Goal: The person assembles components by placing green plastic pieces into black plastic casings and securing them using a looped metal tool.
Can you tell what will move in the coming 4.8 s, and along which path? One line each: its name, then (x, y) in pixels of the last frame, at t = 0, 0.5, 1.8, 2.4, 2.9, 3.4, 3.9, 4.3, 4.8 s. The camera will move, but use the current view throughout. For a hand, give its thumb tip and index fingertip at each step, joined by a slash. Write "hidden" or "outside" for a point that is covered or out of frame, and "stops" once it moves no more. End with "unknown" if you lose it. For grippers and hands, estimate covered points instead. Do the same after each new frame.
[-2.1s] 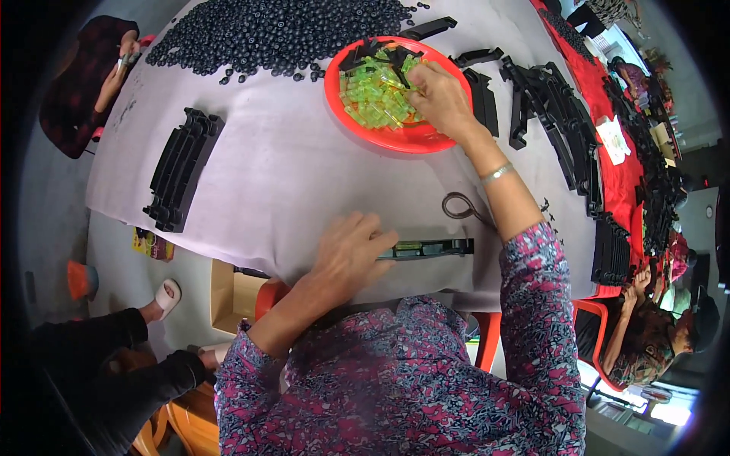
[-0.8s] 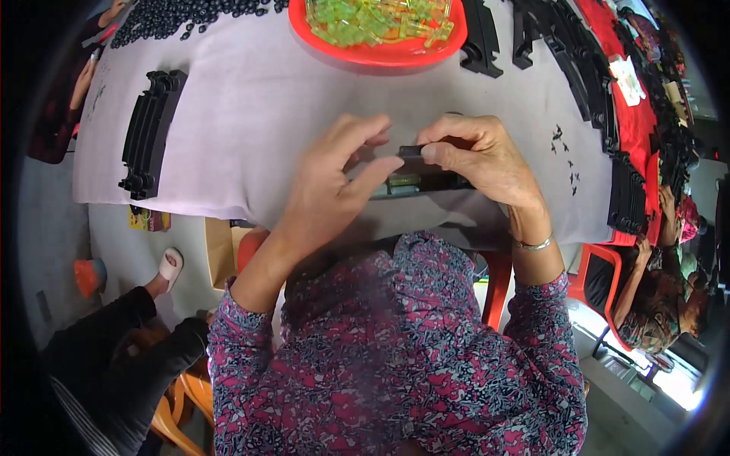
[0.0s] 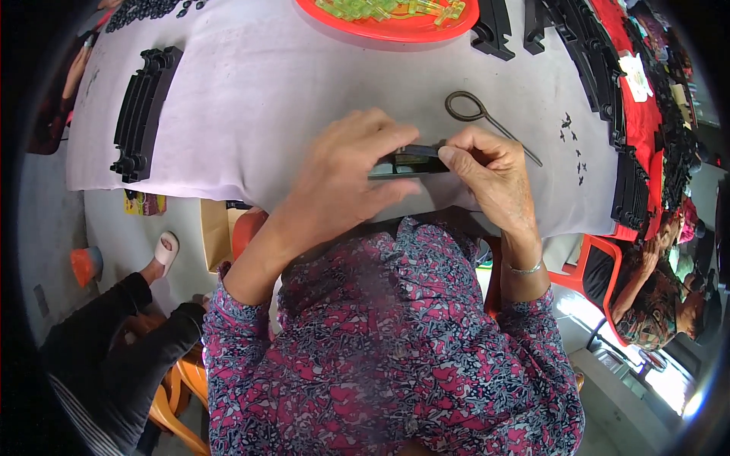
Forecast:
black plastic casing: (404, 166) (400, 169) (412, 163) (418, 157) (410, 159) (407, 159) (405, 165) (403, 163) (413, 154)
small black plastic cover: (421, 150) (411, 163) (417, 158) hidden hidden hidden hidden hidden hidden
left hand: (405, 183)/(408, 137) (393, 185)/(394, 156) (379, 190)/(406, 168) (386, 186)/(408, 165) (385, 189)/(400, 168) (382, 190)/(400, 167) (381, 188)/(397, 172) (378, 185)/(396, 173) (378, 181)/(390, 162)
right hand: (439, 154)/(446, 164) (429, 161)/(440, 178) (435, 153)/(441, 162) (431, 171)/(444, 153) (422, 180)/(416, 162) (426, 182)/(414, 165) (430, 190)/(418, 174) (427, 186)/(415, 173) (447, 157)/(443, 146)

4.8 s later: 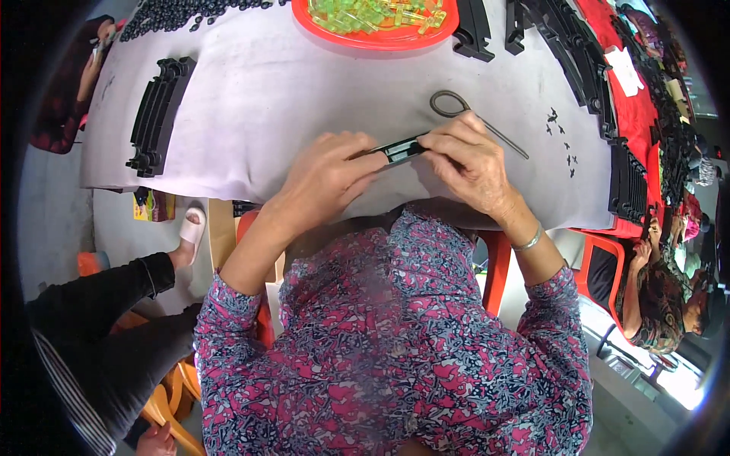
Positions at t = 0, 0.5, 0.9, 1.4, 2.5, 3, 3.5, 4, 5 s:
black plastic casing: (398, 152) (419, 150) (406, 141) (409, 148) (402, 156) stops
looped metal tool: (477, 117) (477, 117) (477, 117) hidden (474, 117) (492, 116) (535, 119) (486, 116) (477, 129)
left hand: (368, 179)/(378, 160) (411, 169)/(414, 159) (401, 163)/(405, 145) (404, 183)/(410, 163) (393, 170)/(405, 154) stops
right hand: (431, 154)/(426, 143) (435, 145)/(437, 136) (423, 139)/(424, 130) (432, 144)/(431, 137) (473, 127)/(476, 113) (484, 120)/(483, 115) (599, 90)/(549, 125) (524, 70)/(496, 120) (516, 98)/(486, 129)

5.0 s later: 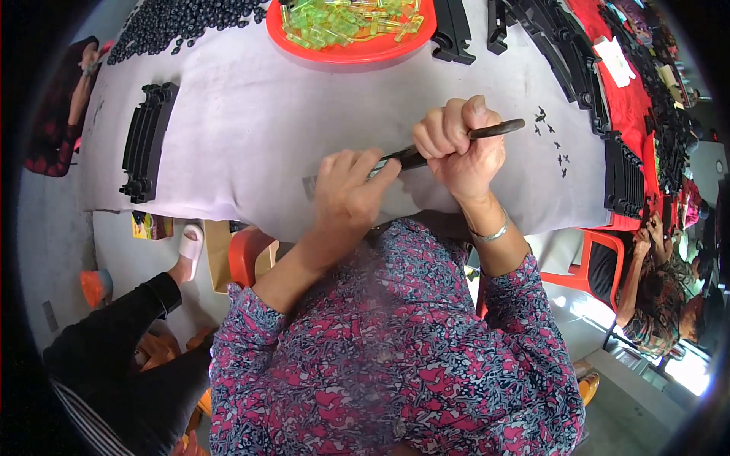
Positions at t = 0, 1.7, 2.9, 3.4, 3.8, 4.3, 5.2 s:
black plastic casing: (388, 164) (384, 167) (386, 167) (363, 157) (363, 170) (368, 167) (368, 165)
looped metal tool: (459, 138) (471, 123) (526, 125) (533, 128) (499, 125) (463, 123) (461, 122)
left hand: (381, 180)/(393, 164) (379, 181)/(393, 164) (377, 178)/(390, 150) (352, 158)/(376, 129) (355, 188)/(355, 151) (364, 183)/(373, 169) (361, 186)/(374, 167)
right hand: (497, 104)/(468, 137) (495, 88)/(471, 128) (574, 100)/(531, 128) (582, 105)/(548, 132) (554, 93)/(520, 128) (494, 84)/(473, 127) (487, 83)/(468, 129)

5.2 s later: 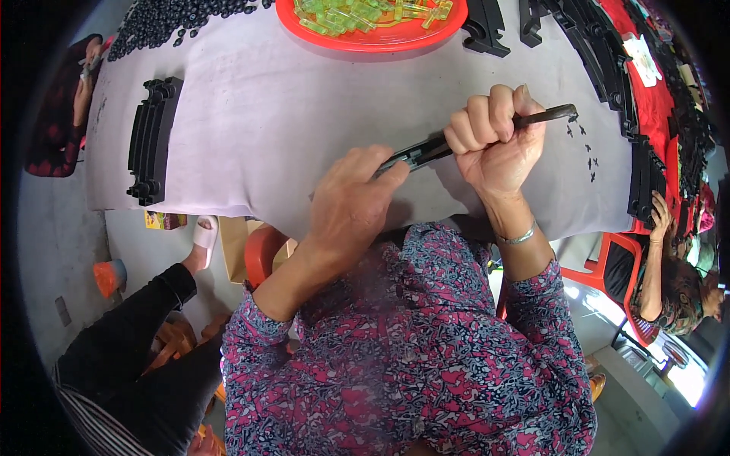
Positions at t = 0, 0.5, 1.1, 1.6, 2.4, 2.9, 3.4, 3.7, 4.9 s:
black plastic casing: (395, 164) (397, 164) (399, 162) (384, 170) (369, 178) (362, 185) (361, 183) (326, 180) (173, 141)
looped metal tool: (500, 128) (520, 125) (543, 122) (508, 130) (505, 136) stops
left hand: (387, 187)/(400, 167) (384, 181)/(403, 166) (391, 181)/(399, 156) (366, 195)/(360, 163) (373, 188)/(370, 160) (372, 189)/(372, 163) (372, 187)/(374, 159) (347, 181)/(339, 152) (263, 149)/(241, 129)

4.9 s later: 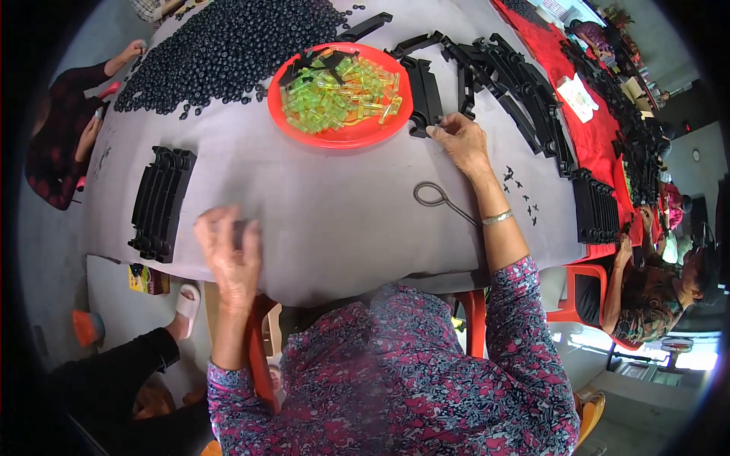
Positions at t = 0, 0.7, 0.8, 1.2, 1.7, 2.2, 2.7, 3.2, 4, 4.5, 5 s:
black plastic casing: (431, 96) (463, 96) (405, 127) (350, 231) (350, 237) (353, 238) (358, 233) (352, 235) (341, 235) stops
left hand: (254, 225)/(237, 206) (297, 229)/(295, 214) (300, 231)/(284, 206) (328, 234)/(307, 176) (326, 242)/(320, 216) (339, 257)/(333, 221) (363, 248)/(363, 222) (353, 249)/(353, 218) (342, 246)/(336, 223) (343, 250)/(340, 225) (342, 252)/(342, 223)
right hand: (427, 132)/(442, 130) (455, 147)/(476, 150) (440, 195)/(451, 189) (422, 262)/(415, 253) (415, 261)/(412, 239) (423, 185)/(424, 168) (388, 107)/(388, 107) (377, 176)/(371, 168) (367, 235)/(348, 226) (365, 237)/(349, 231) (371, 240)/(359, 235)

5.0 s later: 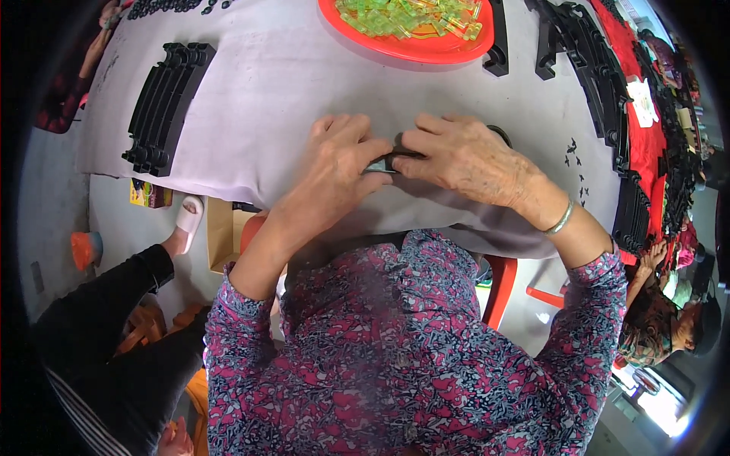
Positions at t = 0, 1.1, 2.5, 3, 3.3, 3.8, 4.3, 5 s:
looped metal tool: (505, 139) (510, 150) (522, 143) (504, 150) (505, 144) (481, 140) (447, 140) (520, 130)
black plastic casing: (390, 162) (414, 166) (419, 165) (419, 163) (412, 162) (409, 163) (409, 166) (414, 161)
left hand: (382, 180)/(391, 147) (398, 179)/(405, 149) (395, 174)/(408, 165) (393, 175)/(405, 165) (394, 174)/(397, 159) (391, 174)/(394, 160) (391, 174)/(405, 151) (384, 174)/(386, 154)
right hand: (421, 175)/(407, 165) (506, 156)/(514, 141) (584, 99)/(531, 145) (521, 102)/(504, 149) (539, 83)/(510, 140) (481, 89)/(480, 135) (423, 85)/(443, 130) (507, 103)/(506, 127)

